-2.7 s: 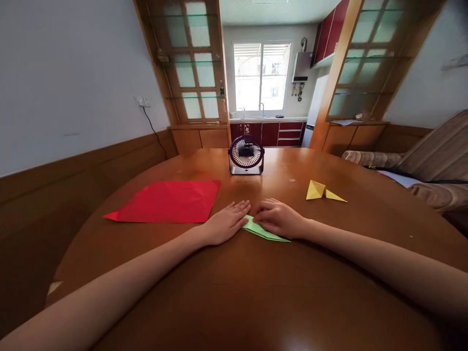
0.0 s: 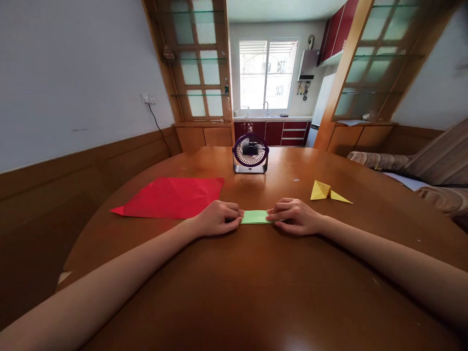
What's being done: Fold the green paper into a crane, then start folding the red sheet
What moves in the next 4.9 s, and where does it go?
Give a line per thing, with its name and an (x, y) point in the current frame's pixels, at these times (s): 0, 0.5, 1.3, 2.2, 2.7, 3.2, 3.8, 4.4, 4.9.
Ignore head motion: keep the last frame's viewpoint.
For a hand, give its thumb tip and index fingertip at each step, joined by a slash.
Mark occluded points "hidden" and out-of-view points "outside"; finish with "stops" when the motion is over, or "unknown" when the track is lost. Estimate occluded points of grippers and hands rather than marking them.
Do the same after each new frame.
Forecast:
green folded paper: (254, 216) (255, 217) (260, 227) stops
left hand: (242, 220)/(241, 227) (245, 217)/(248, 218) (253, 223)/(258, 225) (257, 235)/(260, 219) (257, 229)/(260, 219) (256, 252)/(264, 214) (253, 245)/(261, 217) (252, 229)/(259, 225) (252, 224)/(256, 224)
right hand: (277, 224)/(267, 222) (272, 220)/(269, 222) (266, 220)/(258, 218) (266, 230)/(259, 218) (266, 225)/(260, 218) (269, 244)/(259, 217) (272, 241)/(259, 216) (270, 228)/(261, 225) (269, 224)/(263, 226)

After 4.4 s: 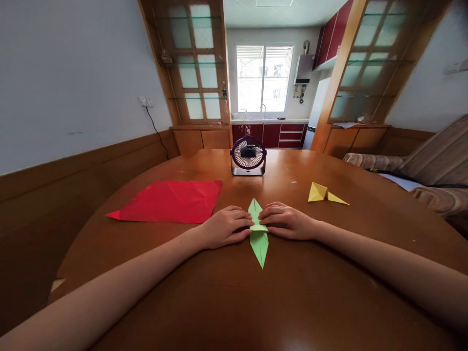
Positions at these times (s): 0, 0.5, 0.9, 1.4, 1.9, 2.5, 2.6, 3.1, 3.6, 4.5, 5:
left hand: (250, 232)/(257, 228) (250, 227)/(254, 227) (253, 222)/(250, 225) (253, 221)/(247, 205) (251, 215)/(247, 205) (249, 215)/(245, 204) (249, 215)/(245, 203) (249, 216)/(251, 210) (251, 217)/(252, 214) (254, 220)/(250, 214) (256, 221)/(251, 214)
right hand: (268, 231)/(259, 228) (267, 227)/(261, 229) (263, 223)/(265, 227) (261, 217)/(268, 224) (258, 211)/(265, 219) (259, 215)/(266, 219) (260, 215)/(266, 218) (259, 216)/(259, 214) (260, 218)/(257, 216) (261, 221)/(258, 220) (259, 223)/(261, 220)

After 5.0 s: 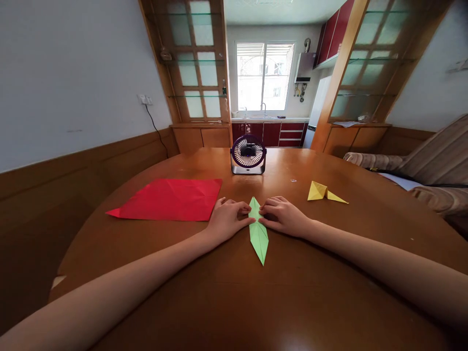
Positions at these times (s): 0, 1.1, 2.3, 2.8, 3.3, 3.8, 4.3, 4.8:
left hand: (256, 219)/(251, 212) (252, 226)/(260, 224) (250, 230)/(261, 226) (246, 226)/(258, 224) (246, 229)/(259, 226) (247, 229)/(259, 226) (247, 230)/(259, 226) (243, 226)/(256, 226)
right hand: (259, 221)/(261, 218) (270, 229)/(262, 227) (273, 230)/(261, 223) (272, 231)/(260, 225) (271, 230)/(260, 226) (271, 230)/(259, 228) (271, 229)/(255, 227) (271, 227)/(261, 227)

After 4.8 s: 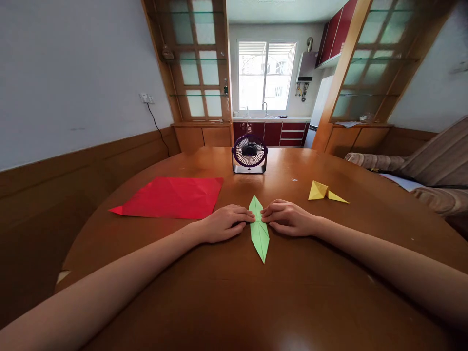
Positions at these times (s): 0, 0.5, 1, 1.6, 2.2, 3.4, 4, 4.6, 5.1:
green folded paper: (259, 226) (259, 226) (259, 226) (260, 227) (260, 227) (263, 227) (260, 225) (262, 223) (257, 216)
left hand: (245, 225)/(258, 224) (245, 226)/(255, 225) (247, 226)/(257, 223) (250, 229)/(263, 223) (252, 229)/(264, 223) (261, 229)/(263, 222) (259, 222)/(256, 221) (260, 216)/(265, 217) (259, 212)/(260, 214)
right hand: (272, 226)/(263, 226) (271, 227)/(263, 225) (271, 227)/(264, 225) (270, 223)/(264, 226) (273, 227)/(263, 226) (273, 219)/(267, 220) (272, 212)/(265, 212) (272, 208)/(264, 210) (271, 208)/(258, 202)

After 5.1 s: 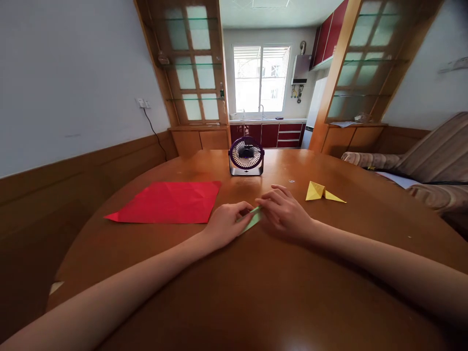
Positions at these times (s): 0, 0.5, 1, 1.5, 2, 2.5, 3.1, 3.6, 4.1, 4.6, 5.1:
green folded paper: (253, 218) (240, 216) (242, 224) (242, 224) (242, 224) (246, 225) (251, 226) (252, 227) (251, 227) (251, 224) (250, 210)
left hand: (255, 214)/(256, 217) (243, 206)/(239, 203) (240, 218)/(247, 220) (234, 217)/(247, 222) (237, 222)/(248, 222) (237, 223)/(244, 221) (243, 226)/(248, 225) (243, 230)/(248, 224) (245, 230)/(248, 225) (241, 230)/(249, 225) (248, 220)/(244, 225)
right hand: (267, 210)/(254, 205) (263, 221)/(248, 210) (262, 224)/(250, 223) (263, 231)/(249, 227) (264, 228)/(252, 227) (263, 224)/(255, 223) (263, 222)/(251, 215) (265, 224)/(255, 226) (262, 223)/(253, 223) (262, 223)/(257, 225) (259, 221)/(258, 224)

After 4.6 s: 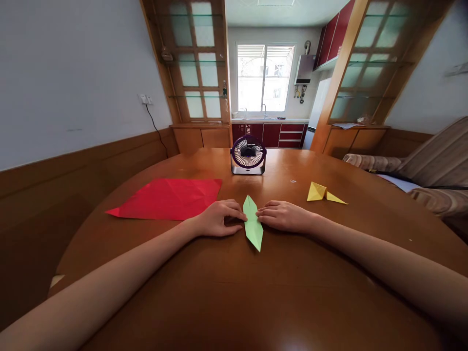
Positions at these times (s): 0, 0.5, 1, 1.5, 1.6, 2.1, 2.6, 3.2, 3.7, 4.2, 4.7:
green folded paper: (252, 222) (252, 209) (251, 206) (250, 207) stops
left hand: (242, 228)/(250, 224) (250, 219)/(245, 223) (249, 215)/(243, 220) (248, 217)/(242, 217) (248, 217)/(242, 213) (247, 216)/(249, 209) (247, 216)/(249, 209) (247, 216)/(250, 210) (247, 222)/(255, 223) (246, 225)/(252, 227) (245, 224)/(251, 225)
right hand: (263, 221)/(258, 224) (260, 220)/(259, 222) (258, 214)/(261, 218) (259, 216)/(254, 212) (258, 216)/(252, 213) (258, 216)/(252, 214) (258, 216)/(253, 216) (261, 225)/(251, 224) (263, 228)/(252, 226) (262, 228)/(255, 225) (261, 226)/(257, 226)

